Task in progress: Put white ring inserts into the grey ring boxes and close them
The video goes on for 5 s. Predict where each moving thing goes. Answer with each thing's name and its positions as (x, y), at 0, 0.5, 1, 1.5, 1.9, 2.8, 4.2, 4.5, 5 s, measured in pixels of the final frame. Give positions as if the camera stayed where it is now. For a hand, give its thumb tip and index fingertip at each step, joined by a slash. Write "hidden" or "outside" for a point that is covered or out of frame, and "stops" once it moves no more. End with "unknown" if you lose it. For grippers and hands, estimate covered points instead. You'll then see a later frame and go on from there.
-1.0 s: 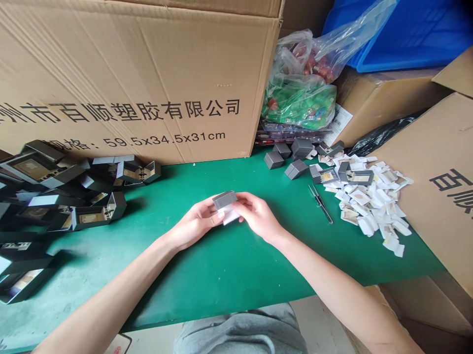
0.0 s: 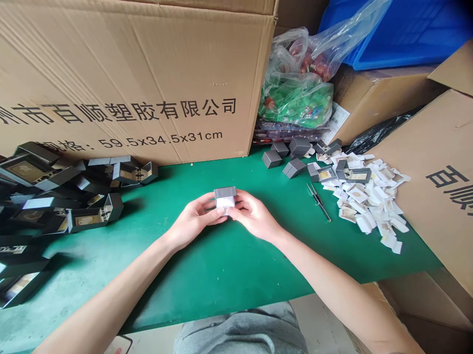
grey ring box: (225, 199) (227, 201) (227, 199) (226, 200) (226, 201) (226, 202) (226, 206) (225, 208) (224, 208)
white ring insert: (225, 205) (226, 207) (226, 205) (226, 206) (226, 207) (226, 208) (226, 213) stops
left hand: (225, 210)/(229, 193) (227, 215)/(231, 193) (221, 208)/(227, 193) (219, 212)/(227, 193) (221, 214)/(228, 194) (222, 217)/(228, 193) (226, 220)/(231, 199) (222, 219)/(230, 202) (224, 222)/(230, 203)
right hand: (227, 210)/(226, 194) (227, 211)/(224, 197) (232, 205)/(223, 196) (235, 210)/(223, 195) (235, 212)/(224, 195) (234, 214)/(222, 196) (233, 219)/(225, 201) stops

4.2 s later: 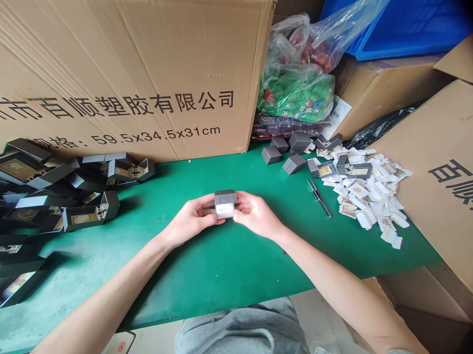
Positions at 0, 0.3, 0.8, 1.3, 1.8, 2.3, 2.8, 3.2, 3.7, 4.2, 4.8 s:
right hand: (231, 216)/(223, 198) (233, 217)/(222, 197) (231, 216)/(220, 199) (223, 216)/(221, 200) (227, 213)/(221, 201) (227, 213)/(223, 199) (227, 209)/(225, 196) (225, 214)/(221, 196) (228, 203)/(224, 197) stops

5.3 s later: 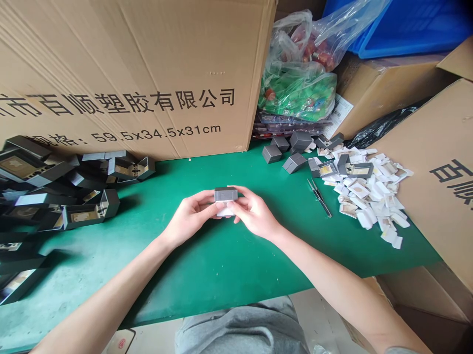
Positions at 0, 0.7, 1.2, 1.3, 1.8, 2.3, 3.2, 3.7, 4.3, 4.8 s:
grey ring box: (226, 199) (226, 200) (224, 200) (224, 200) (225, 202) (226, 202) (218, 196) stops
white ring insert: (226, 208) (225, 209) (224, 209) (225, 209) (225, 210) (226, 210) (217, 203) stops
left hand: (223, 206)/(227, 195) (224, 205)/(229, 195) (222, 201)/(228, 194) (221, 201)/(228, 194) (222, 202)/(228, 194) (221, 203)/(227, 197) (218, 200)/(221, 194) stops
right hand: (228, 203)/(226, 191) (227, 205)/(225, 192) (228, 203)/(219, 196) (229, 203)/(219, 196) (229, 203)/(220, 196) (228, 204)/(221, 198) (356, 138)/(351, 130) (316, 143)/(320, 132) (316, 148)/(322, 146) unknown

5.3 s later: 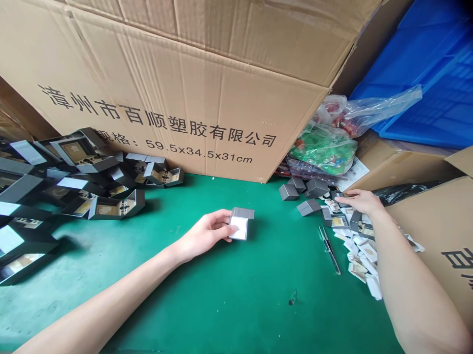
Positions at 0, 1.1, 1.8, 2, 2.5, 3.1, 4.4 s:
grey ring box: (241, 221) (242, 222) (242, 218) (241, 217) (240, 217) (240, 224) (243, 241)
white ring insert: (239, 228) (240, 229) (240, 225) (238, 224) (237, 223) (239, 234) (240, 251)
white lid insert: hidden (425, 232) (266, 237) (261, 229) (259, 220) (250, 223) (243, 239)
left hand: (239, 227)/(242, 220) (242, 228)/(243, 221) (243, 228)/(241, 219) (242, 227)/(240, 217) (237, 221)/(236, 209) (240, 227)/(240, 213) (243, 245)/(246, 219)
right hand: (338, 198)/(350, 196) (422, 220)/(418, 216) (254, 243)/(258, 240) (250, 239)/(250, 236) (258, 224)/(260, 216) (255, 232)/(248, 225) (249, 234)/(246, 229)

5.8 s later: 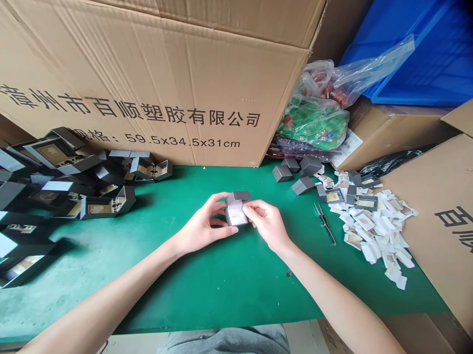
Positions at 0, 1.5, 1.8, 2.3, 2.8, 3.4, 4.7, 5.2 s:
grey ring box: (238, 207) (330, 182) (355, 187) (345, 184) (345, 183) (344, 186) (353, 174) (353, 174)
grey ring box: (107, 204) (117, 193) (117, 196) (135, 199) (171, 199) (176, 202) (188, 202) (194, 205)
left hand: (238, 229)/(233, 198) (131, 175)/(135, 172) (134, 181)/(132, 181) (145, 198)/(150, 192) (176, 190)/(172, 185) (180, 195)/(184, 182) (185, 196)/(190, 192) (192, 199)/(194, 193)
right hand: (246, 207)/(244, 209) (347, 187)/(346, 179) (369, 190)/(368, 183) (356, 187)/(356, 183) (357, 188)/(354, 187) (340, 185)/(341, 183) unknown

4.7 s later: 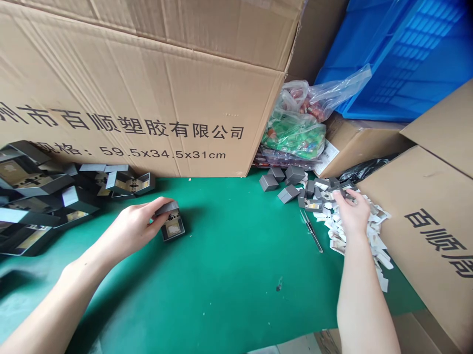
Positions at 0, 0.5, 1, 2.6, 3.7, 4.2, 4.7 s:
grey ring box: (170, 220) (177, 222) (180, 221) (197, 226) hidden (206, 237) (210, 243)
white square insert: hidden hidden (329, 205) (258, 215) stops
white ring insert: hidden hidden hidden (320, 209) (227, 221) (213, 233) (214, 242)
left hand: (168, 213)/(174, 208) (176, 215)/(178, 208) (179, 214)/(180, 211) (201, 215)/(201, 209) unknown

